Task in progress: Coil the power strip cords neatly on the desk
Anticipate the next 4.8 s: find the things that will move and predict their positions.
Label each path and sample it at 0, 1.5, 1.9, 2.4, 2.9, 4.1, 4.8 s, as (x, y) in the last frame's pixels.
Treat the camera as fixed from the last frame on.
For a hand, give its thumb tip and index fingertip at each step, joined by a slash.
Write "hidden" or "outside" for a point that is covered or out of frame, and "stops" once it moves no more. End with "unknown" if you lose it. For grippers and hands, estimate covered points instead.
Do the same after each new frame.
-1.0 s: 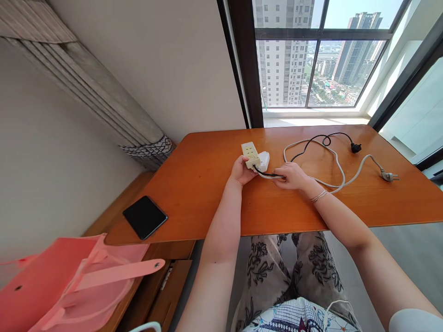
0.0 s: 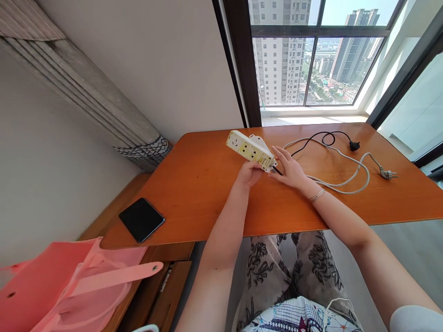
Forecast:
pair of power strips with black and grey cords: (251, 149) (247, 151) (254, 154) (255, 153) (256, 152) (224, 150) (208, 156)
left hand: (260, 165)/(262, 149) (252, 148)/(251, 145) (259, 153)/(258, 146) (258, 150)/(264, 151) (262, 158)/(261, 148) (231, 144)/(232, 144) (208, 147)/(216, 147)
right hand: (268, 173)/(270, 148) (268, 175)/(268, 156) (267, 165)/(265, 161) (264, 175)/(272, 166) (266, 170)/(272, 165) (276, 173)/(274, 168) (323, 162)/(322, 161)

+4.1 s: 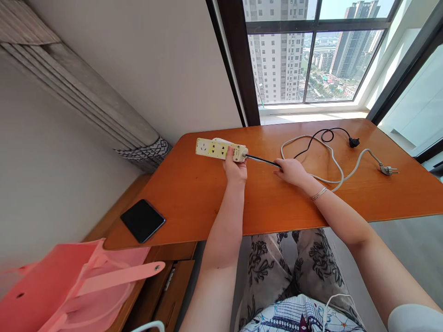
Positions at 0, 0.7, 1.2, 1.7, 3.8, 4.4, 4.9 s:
pair of power strips with black and grey cords: (221, 149) (205, 156) (191, 160) (169, 168) (223, 181) (238, 181) (266, 183)
left hand: (229, 144)/(229, 144) (206, 147)/(214, 147) (188, 150)/(198, 148) (173, 157)/(181, 157) (262, 167)/(262, 172) (274, 154)/(276, 154) (291, 163)/(294, 150)
right hand: (275, 172)/(273, 166) (322, 159)/(320, 159) (373, 124)/(373, 123) (378, 113)/(386, 119) unknown

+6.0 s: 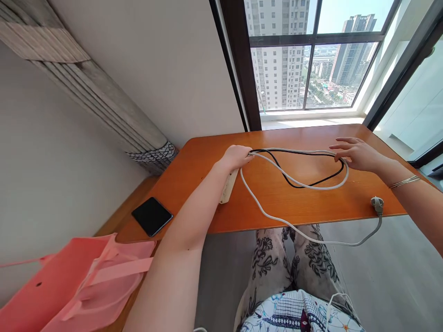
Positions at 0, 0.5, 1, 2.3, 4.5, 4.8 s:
pair of power strips with black and grey cords: (229, 185) (228, 186) (227, 187) (227, 190) (271, 186) (258, 186)
left hand: (254, 157)/(250, 161) (252, 156)/(248, 159) (253, 158)/(249, 162) (273, 178)/(267, 164) (295, 161)/(299, 155) (283, 164)/(288, 160)
right hand: (338, 163)/(338, 166) (304, 233)/(301, 208) (305, 226)/(306, 224) (286, 152)/(288, 152) (290, 174)/(290, 173) (298, 181)/(291, 176)

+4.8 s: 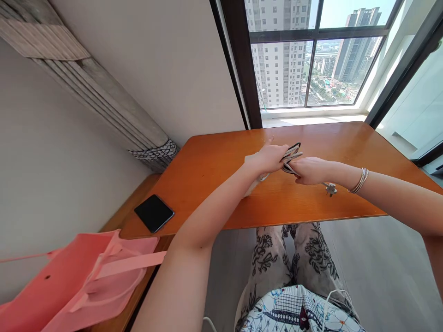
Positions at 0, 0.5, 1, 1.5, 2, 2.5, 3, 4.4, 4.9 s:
pair of power strips with black and grey cords: (258, 184) (256, 184) (257, 185) (255, 178) (256, 175) (240, 172) (239, 174) stops
left hand: (283, 161)/(288, 157) (285, 175)/(288, 160) (286, 174)/(285, 167) (280, 169)/(281, 165) (282, 160)/(282, 152) (280, 162)/(284, 154) (282, 165)/(286, 145) (287, 171)/(289, 169) (286, 164)/(283, 166)
right hand: (298, 179)/(291, 174) (289, 175)/(286, 171) (301, 158)/(294, 162) (289, 158)/(280, 145) (292, 161)/(289, 151) (290, 152)/(282, 157) (294, 148)/(284, 165) (289, 165)/(289, 174) (293, 175)/(296, 163)

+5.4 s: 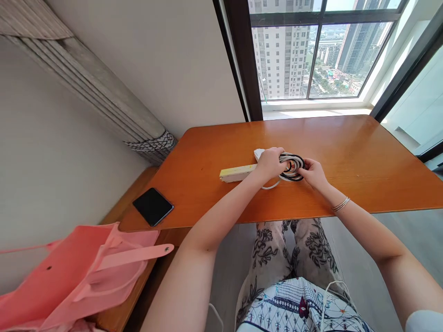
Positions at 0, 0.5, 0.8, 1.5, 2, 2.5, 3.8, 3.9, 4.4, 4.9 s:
pair of power strips with black and grey cords: (239, 172) (240, 173) (240, 174) (242, 175) (263, 178) (261, 176) (267, 178) (268, 175) (248, 168) (203, 161)
left hand: (287, 161)/(286, 159) (292, 162)/(286, 163) (295, 160)/(285, 164) (297, 158)/(286, 165) (296, 149)/(296, 143) (288, 140)/(285, 129) (273, 147)/(267, 135) (275, 175)/(267, 148) (254, 175)/(249, 160) (210, 170)/(198, 154)
right hand: (296, 169)/(293, 164) (296, 172)/(293, 163) (293, 172)/(292, 152) (288, 164)/(292, 165) (313, 127)/(309, 136) (322, 131)/(312, 119) (291, 152)/(282, 150) unknown

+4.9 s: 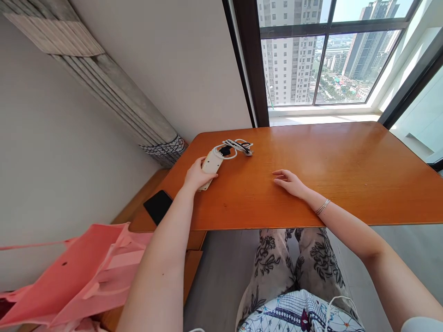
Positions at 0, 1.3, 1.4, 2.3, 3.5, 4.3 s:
left hand: (217, 174)/(207, 158) (235, 163)/(229, 151) (252, 166)/(245, 153) (283, 176)/(282, 168) stops
right hand: (274, 180)/(271, 176) (273, 182)/(271, 178) (275, 179)/(272, 174) (284, 177)/(283, 174) (283, 182)/(282, 175) (283, 182)/(282, 175)

